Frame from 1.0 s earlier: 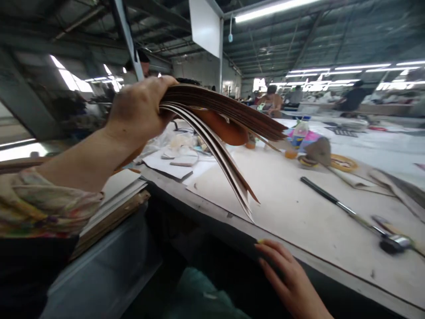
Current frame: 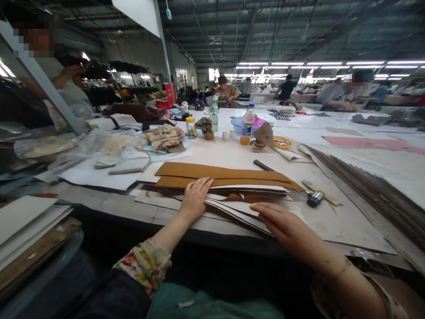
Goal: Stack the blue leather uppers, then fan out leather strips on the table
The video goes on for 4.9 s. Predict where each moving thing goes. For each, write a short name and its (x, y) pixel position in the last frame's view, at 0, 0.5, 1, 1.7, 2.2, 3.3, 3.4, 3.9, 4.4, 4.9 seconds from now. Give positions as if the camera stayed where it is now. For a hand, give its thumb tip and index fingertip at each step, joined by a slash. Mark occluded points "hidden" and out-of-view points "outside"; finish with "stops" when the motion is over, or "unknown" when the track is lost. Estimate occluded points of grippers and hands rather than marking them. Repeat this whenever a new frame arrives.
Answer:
left hand: (201, 199)/(213, 182) (201, 198)/(213, 182) (202, 198)/(212, 182) (201, 198)/(212, 182) (205, 206)/(217, 187) (213, 213)/(217, 196) (213, 213)/(217, 196) (212, 210)/(219, 188) (205, 205)/(218, 188) (212, 209)/(216, 189)
right hand: (264, 217)/(251, 208) (233, 201)/(236, 203) (241, 212)/(241, 214) (290, 220)/(282, 225) (273, 191)/(257, 178) (246, 179)/(244, 175) (246, 180)/(243, 176) (218, 173)/(225, 177) unknown

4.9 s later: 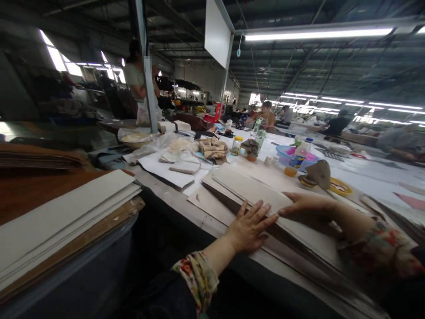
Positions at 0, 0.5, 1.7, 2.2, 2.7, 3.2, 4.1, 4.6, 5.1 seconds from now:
bundle of brown and white leather strips: (274, 217) (276, 225) (280, 223) (280, 223) (277, 221) (274, 222) (278, 248) outside outside
left hand: (266, 237)/(276, 218) (269, 238)/(276, 218) (264, 214)/(269, 190) (289, 228)/(288, 206) (290, 231)/(292, 207) (289, 231)/(293, 207) (226, 230)/(245, 248) (214, 258)/(240, 290) (232, 258)/(241, 262)
right hand: (281, 213)/(271, 202) (284, 230)/(277, 201) (289, 233)/(287, 211) outside outside outside (293, 263)/(293, 248) unknown

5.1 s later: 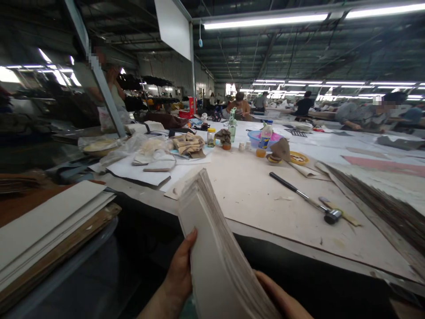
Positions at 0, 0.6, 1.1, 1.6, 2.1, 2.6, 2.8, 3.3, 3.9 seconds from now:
bundle of brown and white leather strips: (224, 270) (228, 255) (242, 224) (251, 208) (241, 207) (239, 204) stops
left hand: (200, 231)/(209, 233) (198, 212)/(205, 215) (202, 191)/(196, 187) (213, 190)/(213, 193) (200, 190)/(203, 189) (206, 191)/(207, 194) (205, 191)/(207, 193) (206, 198)/(207, 190) (208, 196)/(209, 194)

